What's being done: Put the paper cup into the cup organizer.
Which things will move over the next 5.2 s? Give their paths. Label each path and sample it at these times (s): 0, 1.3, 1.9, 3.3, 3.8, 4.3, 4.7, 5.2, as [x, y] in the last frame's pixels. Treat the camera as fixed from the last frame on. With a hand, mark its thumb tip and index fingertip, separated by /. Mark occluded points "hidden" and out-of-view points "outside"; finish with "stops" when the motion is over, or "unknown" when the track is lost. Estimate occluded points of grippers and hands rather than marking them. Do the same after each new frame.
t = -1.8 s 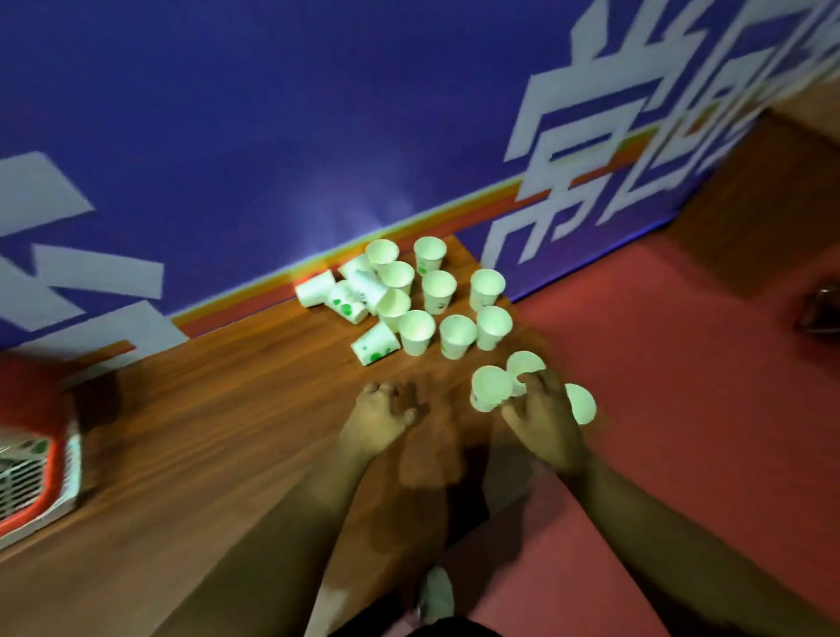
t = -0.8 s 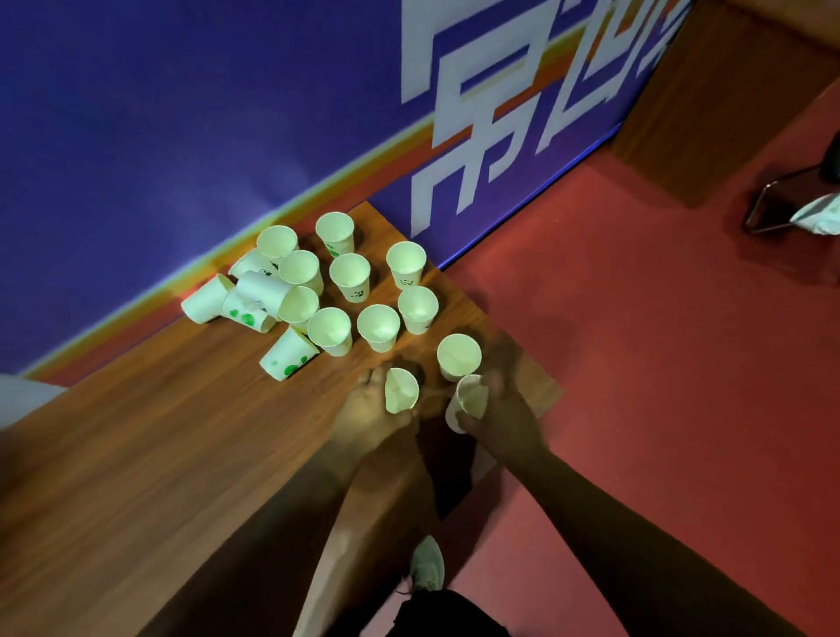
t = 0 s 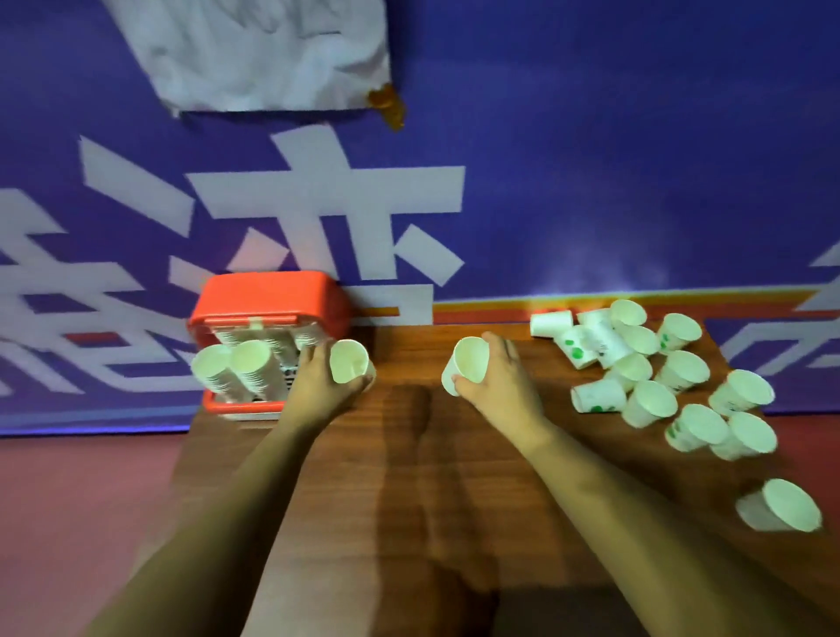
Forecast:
white paper cup: [352, 364] [195, 359] [196, 364] hidden hidden hidden [206, 366] [206, 366]
white paper cup: [466, 365] [233, 359] [239, 363] hidden hidden [246, 363] stops
paper cup with green print: [598, 397] [598, 397] [598, 397] [598, 397] [602, 400] [560, 387] [423, 381] [184, 353]
white paper cup: [648, 405] [648, 405] [648, 405] [648, 405] [644, 398] [629, 385] [465, 363] [274, 347]
left hand: [369, 380]/[340, 349] [208, 376]/[184, 349] [203, 382]/[181, 355] [603, 396]/[584, 378] [604, 418]/[591, 385] [565, 410]/[544, 362] [436, 386]/[406, 349] [199, 364]/[163, 338]
right hand: [451, 377]/[484, 330] [225, 380]/[249, 336] [235, 381]/[264, 343] [677, 423]/[686, 406] [655, 417]/[653, 417] [630, 396]/[629, 392] [466, 369]/[466, 365] [269, 355]/[282, 322]

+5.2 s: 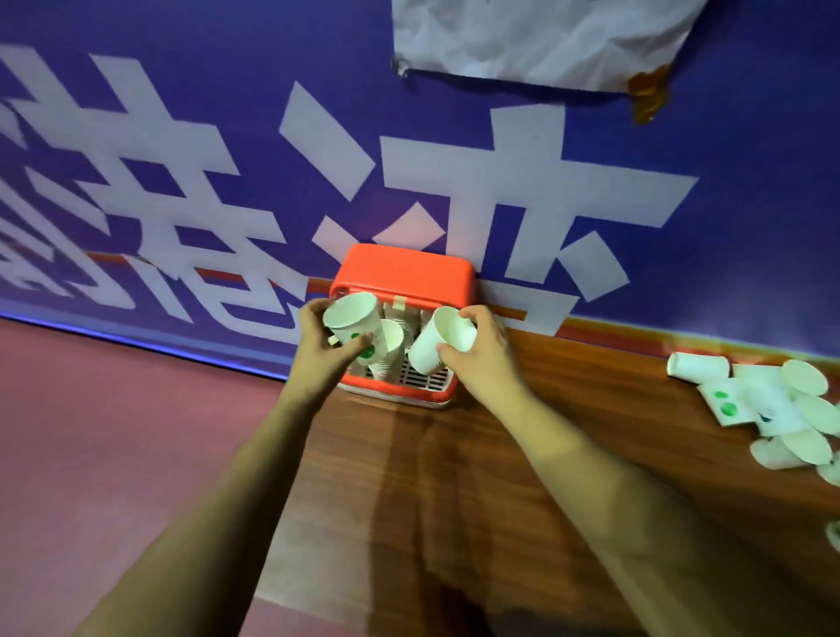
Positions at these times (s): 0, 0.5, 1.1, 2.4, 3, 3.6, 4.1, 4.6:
paper cup with green print: [357, 326] [328, 311] [340, 331] [343, 337] stops
white paper cup: [441, 339] [390, 316] [379, 330] [385, 339] stops
white paper cup: outside outside outside outside outside outside outside [578, 429]
white paper cup: outside outside outside outside outside outside outside [694, 460]
left hand: [370, 340]/[340, 306] [339, 329]/[314, 286] [345, 348]/[331, 305] [386, 426]/[372, 418] [787, 489]/[752, 469] outside outside [605, 450]/[575, 405]
right hand: [441, 348]/[458, 315] [380, 328]/[398, 292] [372, 345]/[385, 309] [512, 403]/[531, 383] outside outside outside [696, 480]/[719, 439]

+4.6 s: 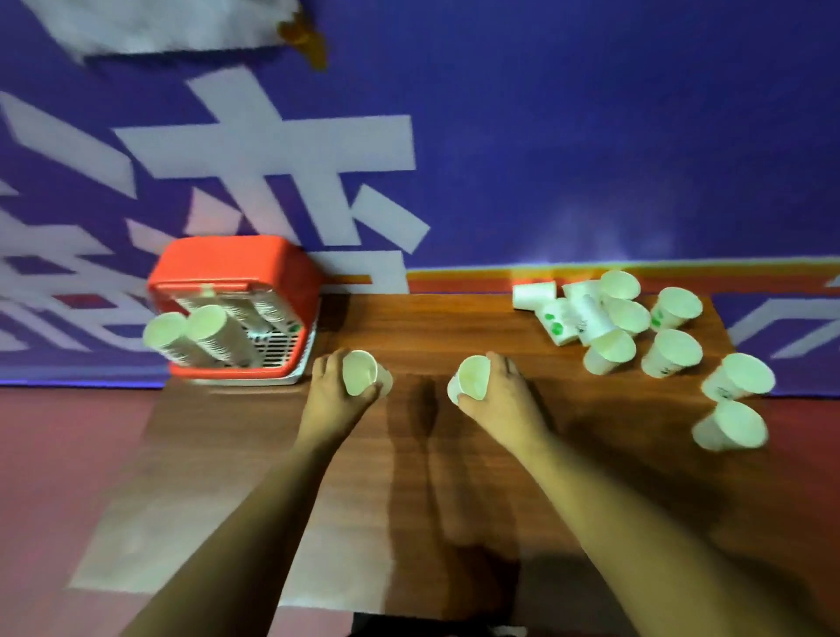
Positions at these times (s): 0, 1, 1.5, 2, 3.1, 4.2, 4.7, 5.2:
white paper cup: [365, 374] [268, 345] [248, 345] hidden hidden hidden hidden hidden
white paper cup: [470, 380] [308, 342] [260, 328] [268, 349] stops
white paper cup: [591, 317] [591, 317] [591, 317] [591, 317] [591, 317] [581, 338] [549, 364] [431, 370]
white paper cup: [609, 352] [609, 352] [609, 352] [609, 352] [609, 352] [598, 358] [594, 373] [513, 367]
paper cup with green print: [559, 322] [559, 322] [559, 322] [559, 322] [559, 322] [494, 329] [430, 334] [430, 334]
left hand: [380, 388]/[354, 353] [275, 359]/[255, 333] [231, 355]/[236, 345] [235, 344]/[253, 345] [319, 376]/[317, 368] [574, 343]/[583, 327] [542, 369]/[564, 337] [447, 382]/[427, 338]
right hand: [458, 397]/[487, 356] [296, 355]/[328, 317] [253, 347]/[269, 306] [262, 365]/[274, 327] [424, 372]/[451, 351] [607, 371]/[605, 371] [594, 384]/[599, 379] [509, 374]/[518, 363]

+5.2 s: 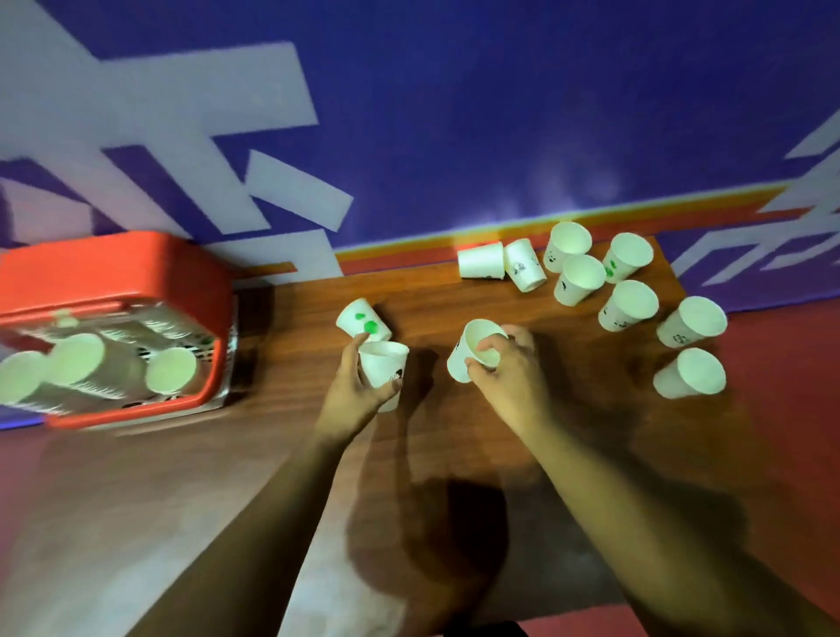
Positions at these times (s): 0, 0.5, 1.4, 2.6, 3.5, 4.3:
white paper cup: [383, 370] [113, 386] [149, 375] hidden hidden hidden
white paper cup: [475, 351] [238, 357] [154, 342] [168, 364] stops
paper cup with green print: [364, 323] [364, 323] [364, 323] [364, 323] [423, 527] [519, 359]
left hand: [403, 382]/[373, 334] [141, 397]/[79, 368] [159, 404]/[121, 399] [107, 414]/[76, 411] [361, 535]/[367, 526] [624, 409]/[580, 355]
right hand: [472, 362]/[481, 347] [220, 368]/[239, 331] [139, 361]/[156, 320] [173, 389]/[191, 347] [385, 525]/[385, 531] [697, 397]/[718, 386]

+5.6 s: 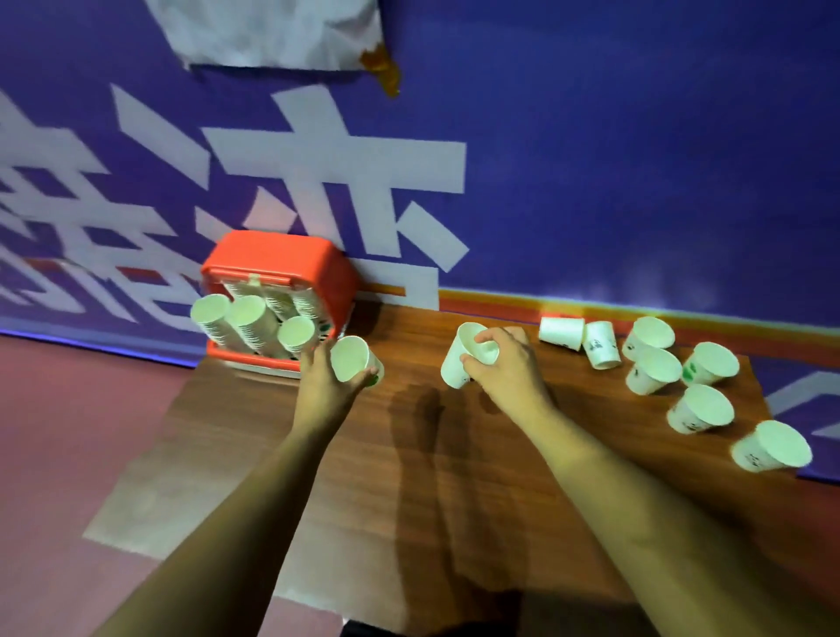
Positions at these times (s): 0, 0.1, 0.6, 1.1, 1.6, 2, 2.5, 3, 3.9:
paper cup with green print: [356, 361] [307, 346] [256, 303] [246, 307] hidden hidden hidden hidden hidden
white paper cup: [467, 355] [422, 343] [320, 313] [288, 293] [265, 307] [272, 317] [283, 330] [284, 332] hidden
left hand: [376, 373]/[338, 343] [334, 360]/[294, 331] [287, 331]/[268, 294] [272, 319]/[273, 300] [259, 317]/[263, 298] [264, 328]/[268, 309] [274, 341]/[275, 327] [292, 369]/[293, 363] [555, 339]/[557, 312]
right hand: [465, 356]/[477, 337] [423, 345]/[436, 325] [331, 322]/[347, 306] [298, 305]/[318, 282] [266, 328]/[283, 301] [275, 341]/[290, 310] [284, 352]/[302, 322] [386, 371]/[405, 357] [589, 347]/[610, 336]

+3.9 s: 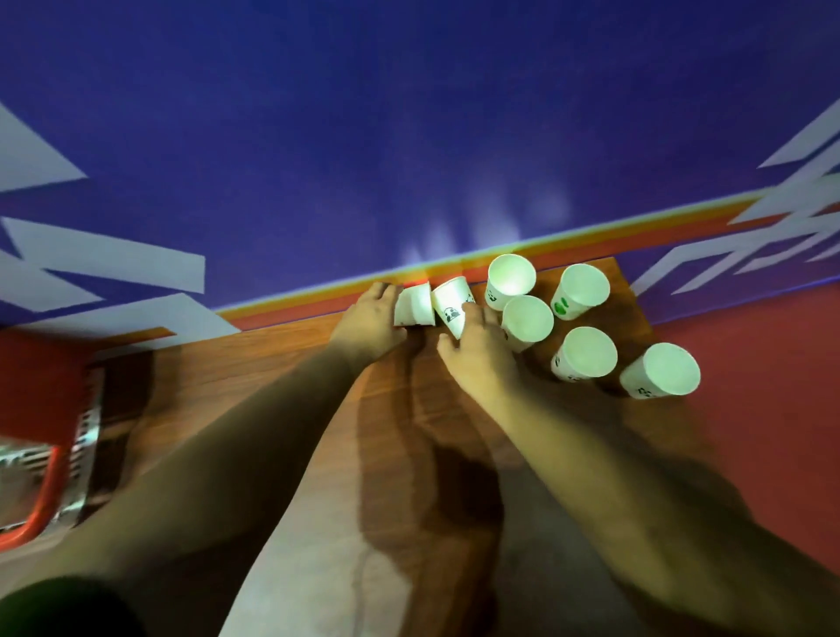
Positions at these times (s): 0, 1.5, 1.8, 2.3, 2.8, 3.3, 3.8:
paper cup with panda print: [412, 306] outside outside outside outside hidden hidden
paper cup with panda print: [454, 305] [138, 417] [65, 450] [54, 450] outside outside [3, 470]
left hand: [405, 329]/[398, 288] outside outside outside outside outside outside
right hand: [446, 333]/[468, 304] [23, 495]/[77, 402] outside outside outside outside outside

